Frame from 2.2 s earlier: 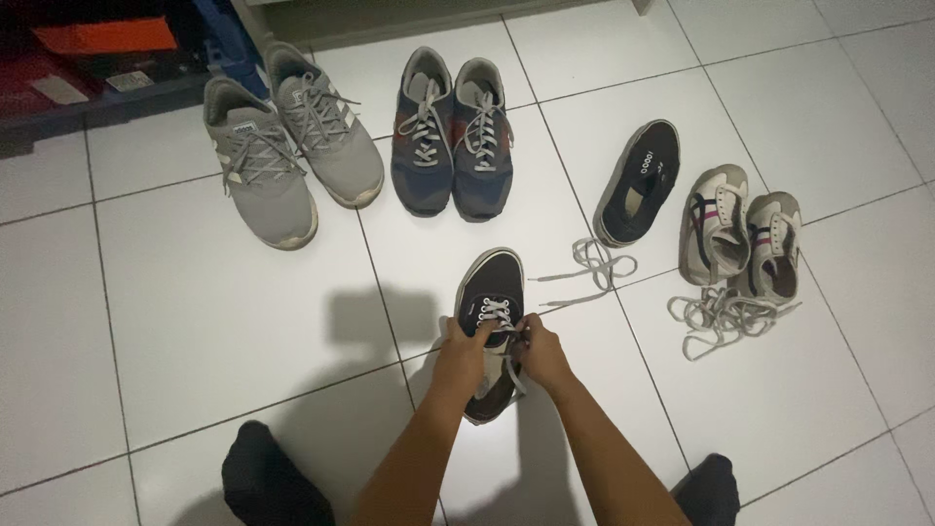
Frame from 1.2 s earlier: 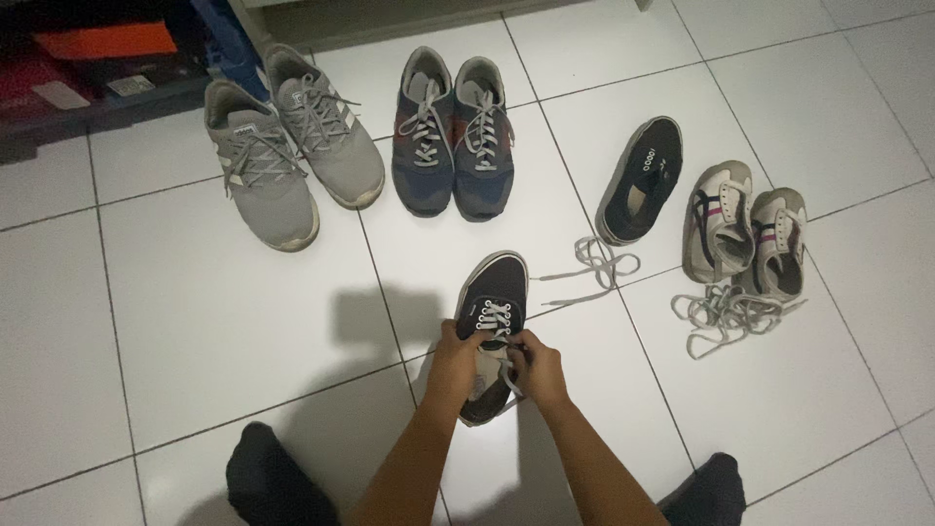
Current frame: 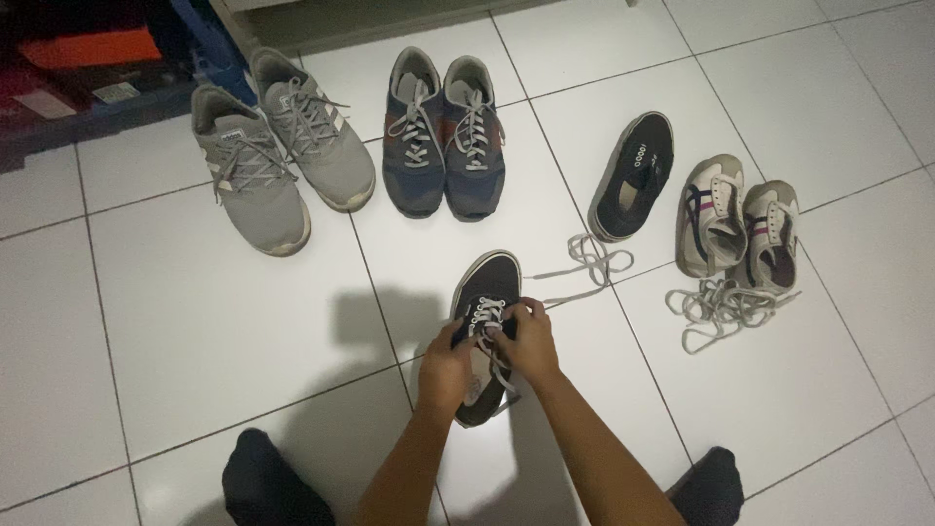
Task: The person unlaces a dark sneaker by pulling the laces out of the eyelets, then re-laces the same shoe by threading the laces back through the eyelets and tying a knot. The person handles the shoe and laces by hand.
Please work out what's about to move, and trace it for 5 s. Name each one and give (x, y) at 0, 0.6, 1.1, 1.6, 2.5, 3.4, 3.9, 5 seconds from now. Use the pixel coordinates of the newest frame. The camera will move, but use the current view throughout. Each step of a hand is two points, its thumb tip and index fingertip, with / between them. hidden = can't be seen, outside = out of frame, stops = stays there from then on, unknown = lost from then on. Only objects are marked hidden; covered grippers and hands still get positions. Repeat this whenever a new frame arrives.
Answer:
black canvas sneaker: (484, 336) (484, 342) (486, 343) (486, 344) (483, 345) (485, 348) (483, 346) (477, 356)
left hand: (469, 347)/(474, 335) (460, 366)/(476, 346) (464, 367)/(478, 349) (470, 365)/(472, 349) (459, 366)/(478, 342) (456, 355)/(461, 339) (466, 363)/(471, 354) (473, 387)/(483, 354)
right hand: (494, 332)/(508, 318) (499, 344)/(509, 331) (498, 347)/(510, 338) (502, 347)/(501, 329) (500, 347)/(499, 341) (515, 345)/(512, 342) (512, 353)/(517, 335) (506, 365)/(510, 362)

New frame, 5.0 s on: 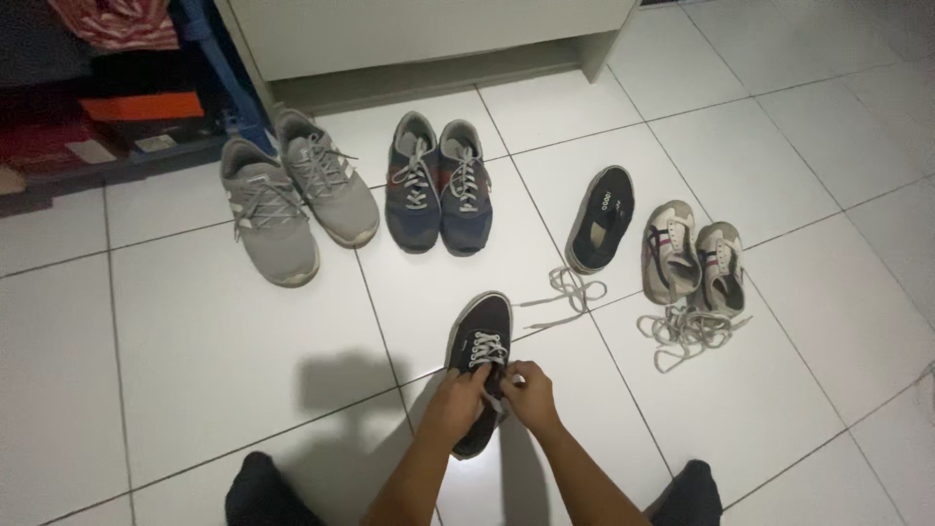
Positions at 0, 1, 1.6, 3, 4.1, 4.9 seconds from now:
left hand: (476, 398)/(484, 368) (484, 400)/(490, 398) (487, 371)/(481, 343) (467, 353)/(465, 355) (477, 353)/(471, 349) (487, 345)/(483, 351)
right hand: (505, 380)/(508, 377) (508, 362)/(511, 359) (500, 363)/(501, 357) (497, 397)/(490, 390) (491, 402)/(486, 390) (500, 376)/(507, 382)

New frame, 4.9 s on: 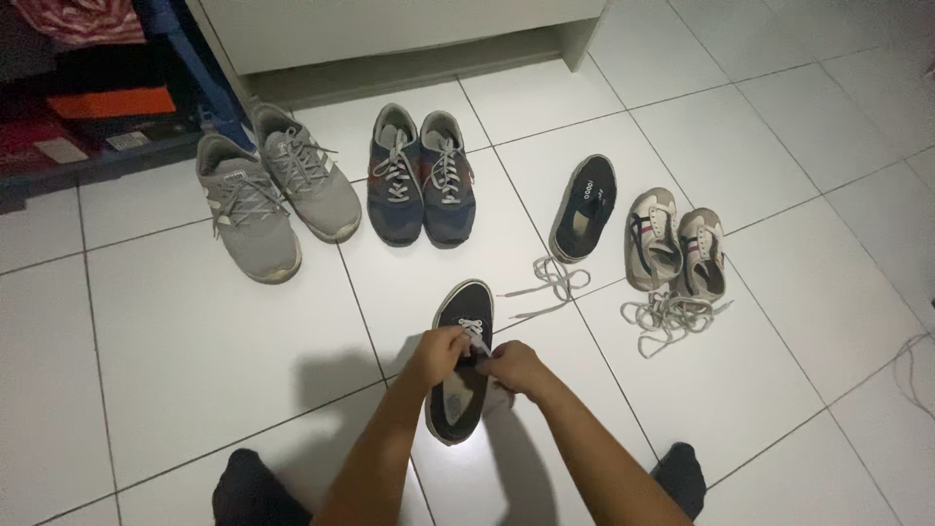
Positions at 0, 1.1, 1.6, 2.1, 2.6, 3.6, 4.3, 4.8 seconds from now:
light grey shoelace: (475, 342) (495, 311) (489, 314) (481, 319) (463, 312) (467, 325) stops
left hand: (467, 338)/(463, 344) (478, 313)/(476, 328) (488, 326)/(476, 344) (479, 322)/(471, 348) (474, 315)/(479, 311) (461, 316)/(463, 304) (442, 339)/(447, 322) (462, 322)/(469, 326)
right hand: (480, 369)/(488, 374) (524, 296)/(520, 313) (538, 288)/(523, 266) (483, 318)/(479, 311) (471, 336)/(468, 326) (482, 327)/(486, 323) (492, 341)/(486, 328) (488, 317)/(487, 331)

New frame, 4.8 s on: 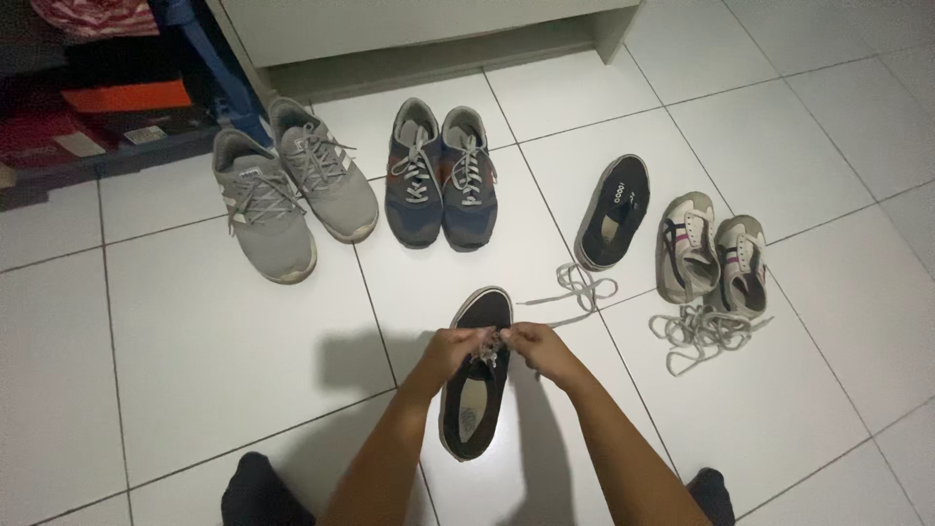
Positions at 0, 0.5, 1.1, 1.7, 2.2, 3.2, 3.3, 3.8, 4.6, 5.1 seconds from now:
left hand: (479, 336)/(486, 340) (491, 334)/(492, 339) (487, 344)/(490, 350) (483, 346)/(485, 349) (483, 347)/(479, 341) (472, 352)/(473, 351) (486, 351)/(484, 353) (481, 337)/(485, 331) (467, 346)/(461, 347) (465, 403)/(438, 375)
right hand: (506, 332)/(505, 345) (489, 356)/(495, 352) (498, 351)/(495, 347) (508, 336)/(500, 334) (478, 355)/(484, 331) (477, 366)/(481, 349) (476, 365)/(480, 350) (479, 344)/(482, 334) (509, 344)/(506, 351) (513, 339)/(525, 334)

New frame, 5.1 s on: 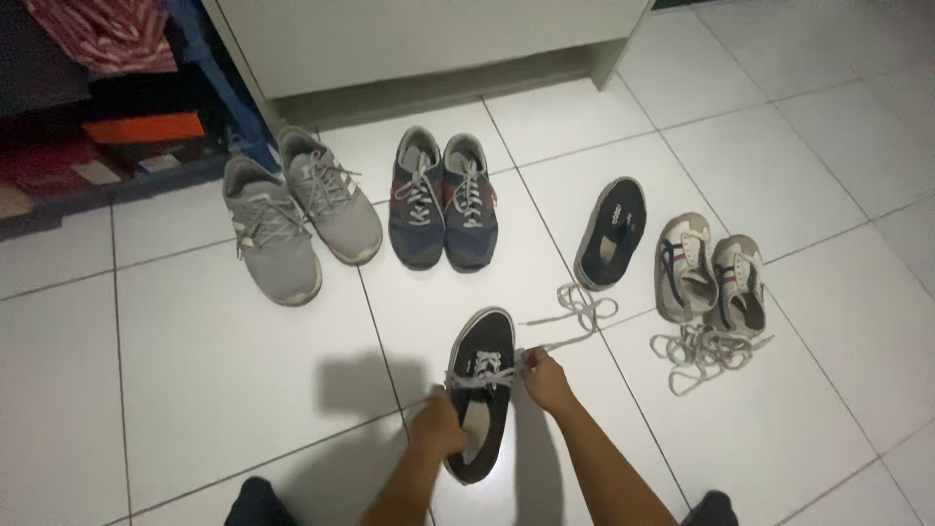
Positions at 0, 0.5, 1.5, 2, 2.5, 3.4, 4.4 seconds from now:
black canvas sneaker: (479, 393) (509, 340) (569, 193) stops
black canvas sneaker: (611, 234) (611, 234) (619, 229) (509, 314) (482, 365) (484, 383) (485, 390)
light grey shoelace: (485, 374) (506, 340) (572, 192) stops
left hand: (471, 425)/(444, 398) (459, 315)/(461, 302) (476, 347)/(467, 314) (486, 353)/(479, 342) (459, 396)/(455, 381) (459, 384)/(474, 350) (477, 366)/(482, 354)
right hand: (519, 361)/(530, 355) (561, 341)/(560, 357) (605, 280)/(613, 253) (495, 399)/(507, 381) (517, 375)/(510, 367) (532, 344)/(531, 335) (497, 361)/(499, 361)

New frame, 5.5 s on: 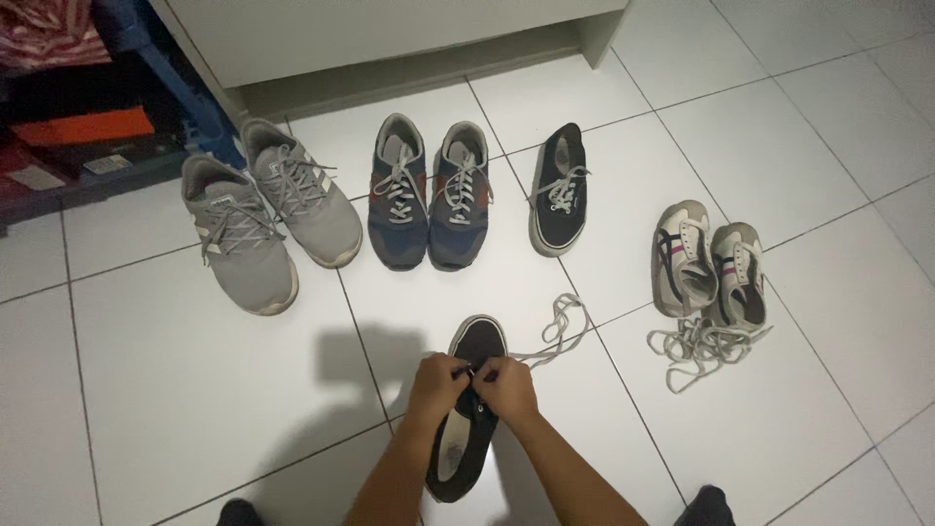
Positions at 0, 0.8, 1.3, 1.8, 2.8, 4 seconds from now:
black canvas sneaker: (466, 408) (466, 408) (466, 405) (467, 405) (466, 409) (444, 438)
light grey shoelace: (558, 332) (553, 328) (553, 326) (555, 326) (553, 329) (482, 440)
left hand: (465, 376)/(465, 363) (468, 380)/(464, 364) (465, 384)/(466, 363) (470, 380)/(466, 357) (462, 357)/(458, 353) (242, 254)/(250, 248)
right hand: (478, 378)/(480, 377) (475, 377)/(476, 376) (472, 370)/(476, 369) (478, 369)/(481, 367) (476, 374)/(487, 370) (592, 322)/(597, 345)

